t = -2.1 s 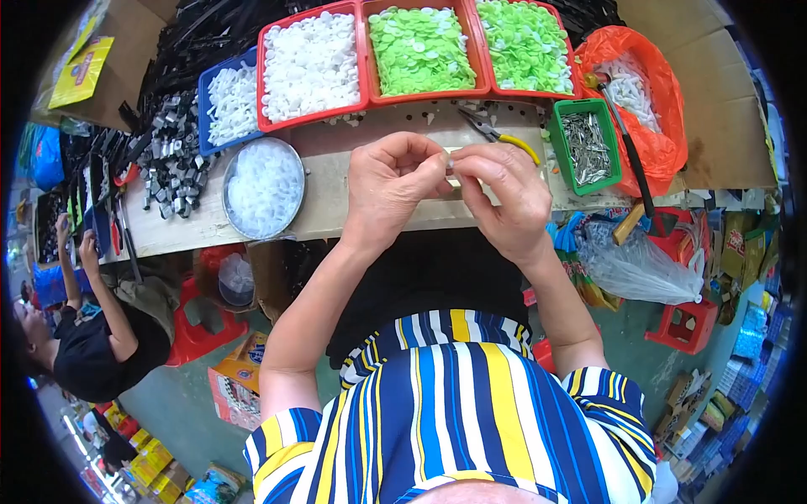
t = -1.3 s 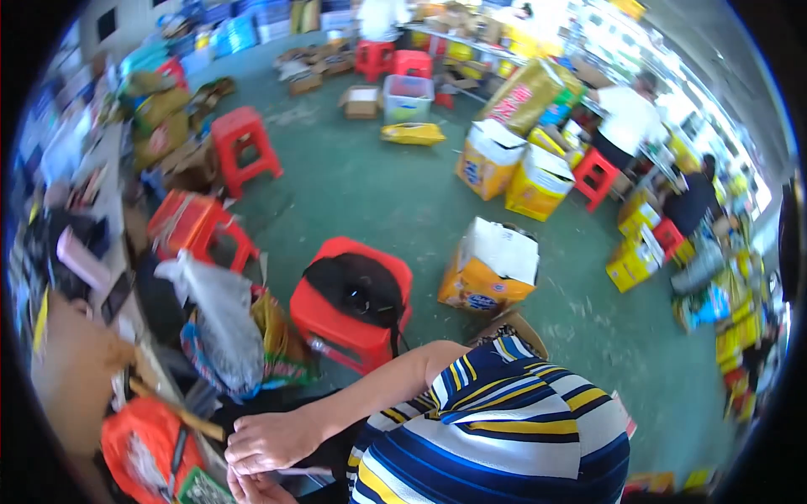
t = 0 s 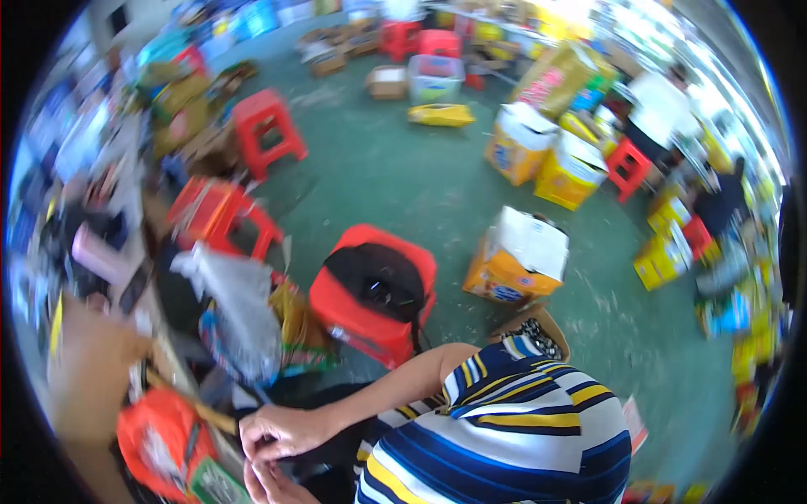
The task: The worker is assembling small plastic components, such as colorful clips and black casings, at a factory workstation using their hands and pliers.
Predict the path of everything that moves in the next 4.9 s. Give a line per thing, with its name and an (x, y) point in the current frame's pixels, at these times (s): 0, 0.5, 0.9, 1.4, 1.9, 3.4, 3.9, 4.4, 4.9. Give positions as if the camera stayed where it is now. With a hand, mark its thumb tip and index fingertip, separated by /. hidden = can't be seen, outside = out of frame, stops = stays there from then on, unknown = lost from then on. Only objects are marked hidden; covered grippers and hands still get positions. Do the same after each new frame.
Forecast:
left hand: (254, 465)/(249, 448) outside outside outside outside outside outside outside outside
right hand: (260, 463)/(259, 459) outside outside outside outside outside (214, 482)/(209, 485) (215, 454)/(210, 454) (210, 448)/(206, 450)

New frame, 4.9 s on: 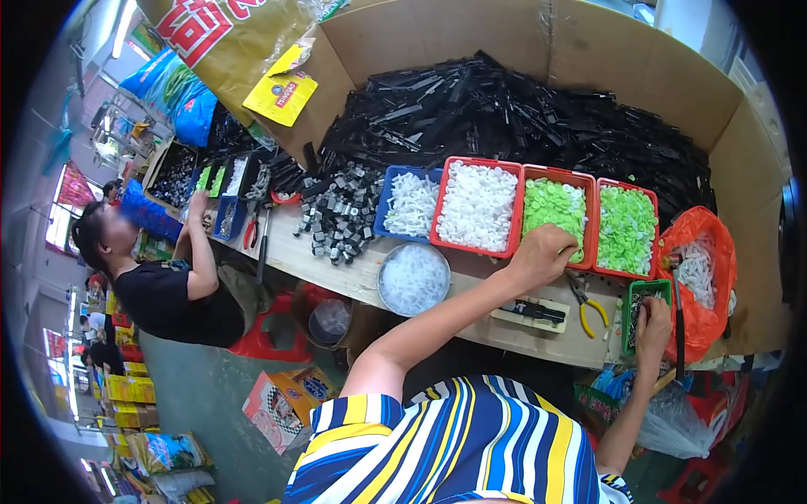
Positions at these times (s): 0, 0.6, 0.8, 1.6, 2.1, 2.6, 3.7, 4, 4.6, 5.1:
yellow-handled pliers: (585, 304) (585, 304) (585, 304) (585, 304) (585, 304) (585, 304) (583, 320) (581, 321) (585, 323) (603, 307)
small green plastic gear: hidden (551, 266) (552, 273) (550, 294) (537, 293) (513, 289) (523, 295) stops
left hand: (572, 250)/(571, 248) (543, 265)/(546, 262) (546, 271)/(548, 268) (542, 286)/(546, 287) (528, 286)/(533, 282) (506, 285)/(509, 279) (513, 290)/(518, 284) stops
right hand: (647, 309)/(649, 303) (650, 309)/(652, 306) (600, 295)/(605, 290) (559, 305)/(563, 293) (550, 304)/(554, 297) (608, 320)/(613, 312) (608, 333)/(603, 325) (604, 336)/(601, 328) (603, 338)/(602, 334) (611, 329)/(612, 325)

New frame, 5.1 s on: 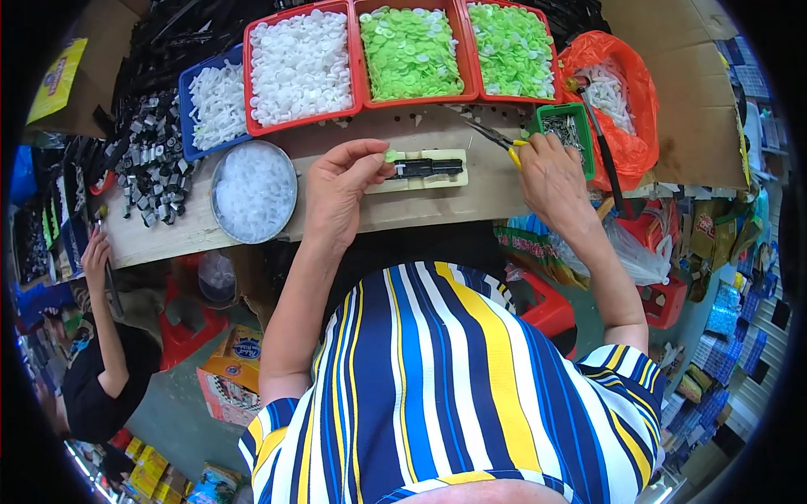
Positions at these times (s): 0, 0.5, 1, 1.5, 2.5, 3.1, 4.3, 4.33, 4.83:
yellow-handled pliers: (507, 142) (504, 144) (482, 121) (512, 148) stops
small green plastic gear: (391, 155) (385, 152) (381, 161) (411, 158) (416, 161) (412, 170) (404, 171) stops
left hand: (376, 154)/(381, 143) (382, 161)/(379, 142) (370, 160)/(374, 151) (400, 165)/(403, 152) (409, 171)/(410, 156) (405, 188)/(404, 166) (396, 200)/(406, 179) (396, 200)/(406, 179) (410, 190)/(407, 180)
right hand: (526, 167)/(525, 162) (508, 184)/(514, 168) (481, 159)/(477, 151) (446, 166)/(442, 157) (428, 180)/(427, 166) (424, 177)/(425, 167) (422, 177)/(420, 168) (422, 177)/(419, 168) (423, 177)/(416, 163)

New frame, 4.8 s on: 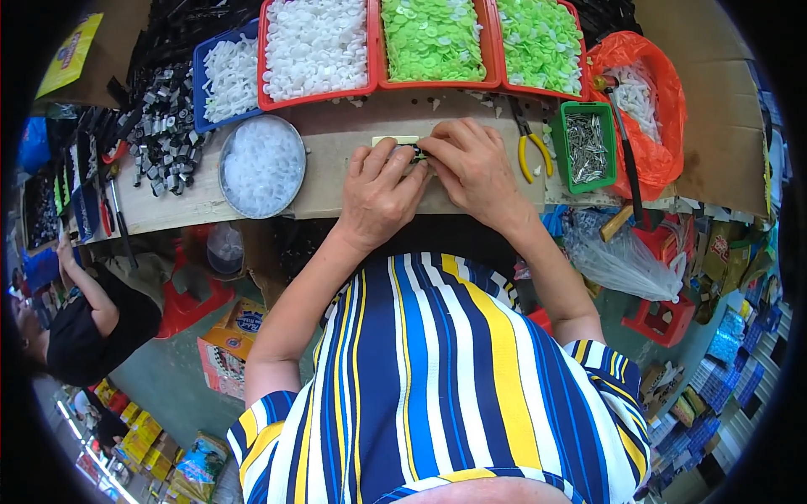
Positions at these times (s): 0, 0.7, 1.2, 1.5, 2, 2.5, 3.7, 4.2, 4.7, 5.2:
small green plastic gear: hidden hidden hidden (566, 60) (557, 106) (555, 118) (501, 138) (440, 150) (432, 150) (439, 151)
left hand: (422, 176)/(420, 166) (460, 113)/(457, 104) (527, 56)/(527, 55) (536, 59)/(530, 54) (517, 114)/(512, 105) (511, 129)/(512, 122) (476, 163)/(473, 127) (418, 182)/(420, 161) stops
right hand: (436, 164)/(430, 149) (582, 142)/(585, 136) (575, 137)/(579, 134) (577, 135)/(580, 133) (539, 127)/(542, 117) (529, 133)/(533, 123) (483, 152)/(489, 142) (444, 160)/(444, 154) (440, 157)/(441, 153) (437, 160)/(436, 145)

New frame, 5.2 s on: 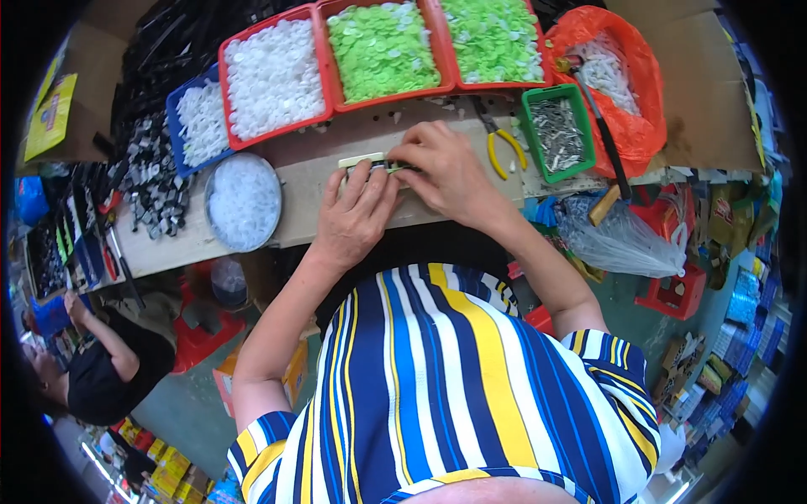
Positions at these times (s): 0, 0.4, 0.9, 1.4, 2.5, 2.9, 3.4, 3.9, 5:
white pointed plastic tube: hidden hidden hidden hidden (607, 89) (589, 99) (376, 153) (392, 154) (386, 170)
small white plastic shaft: hidden hidden hidden hidden (218, 173) (211, 179) (323, 157) hidden (346, 181)
left hand: (391, 199)/(391, 177) (377, 203)/(387, 176) (380, 206)/(388, 180) (213, 145)/(204, 137) (216, 173)/(212, 170) (215, 185)/(211, 178) (295, 164)/(297, 152) (251, 236)/(243, 233) (331, 188)/(324, 179)
right hand: (403, 173)/(400, 158) (408, 176)/(401, 161) (602, 90)/(603, 75) (617, 74)/(618, 65) (588, 75)/(588, 63) (562, 79)/(560, 64) (383, 159)/(385, 136) (402, 156)/(406, 137) (399, 173)/(401, 153)

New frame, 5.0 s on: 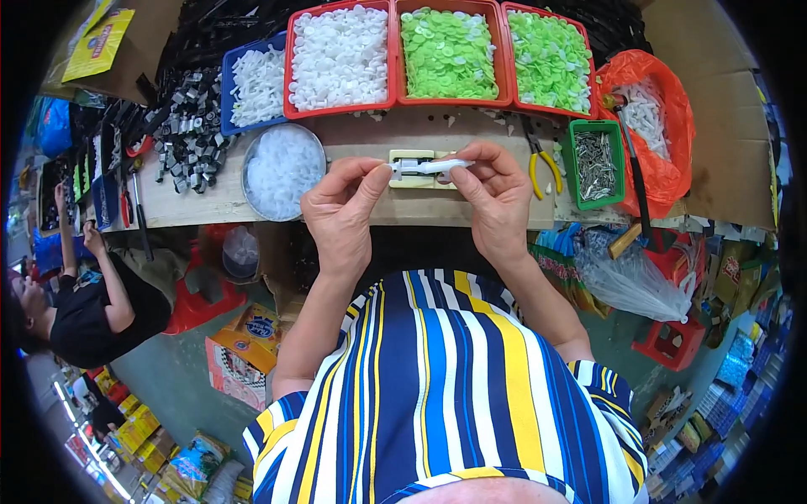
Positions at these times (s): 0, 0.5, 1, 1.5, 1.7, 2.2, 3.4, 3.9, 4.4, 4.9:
white pointed plastic tube: (445, 165) (441, 169) (472, 181) (480, 168) (474, 168) (468, 169) (476, 170) stops
small white plastic shaft: (403, 168) (411, 167) (440, 182) (447, 165) stops
long black plastic casing: hidden hidden hidden hidden hidden hidden hidden hidden outside (492, 40)
left hand: (386, 172)/(381, 162) (394, 167)/(391, 156) (435, 192)/(434, 163) (429, 179)/(422, 158) (434, 177)/(430, 159) (440, 176)/(442, 167) (418, 167)/(421, 157) (410, 170)/(411, 160) unknown
right hand: (454, 171)/(457, 154) (440, 191)/(446, 161) (474, 201)/(475, 175) (489, 183)/(494, 163) (483, 184)/(485, 163) (481, 186)/(481, 166) (559, 10)/outside outside outside (551, 18)/(533, 15)

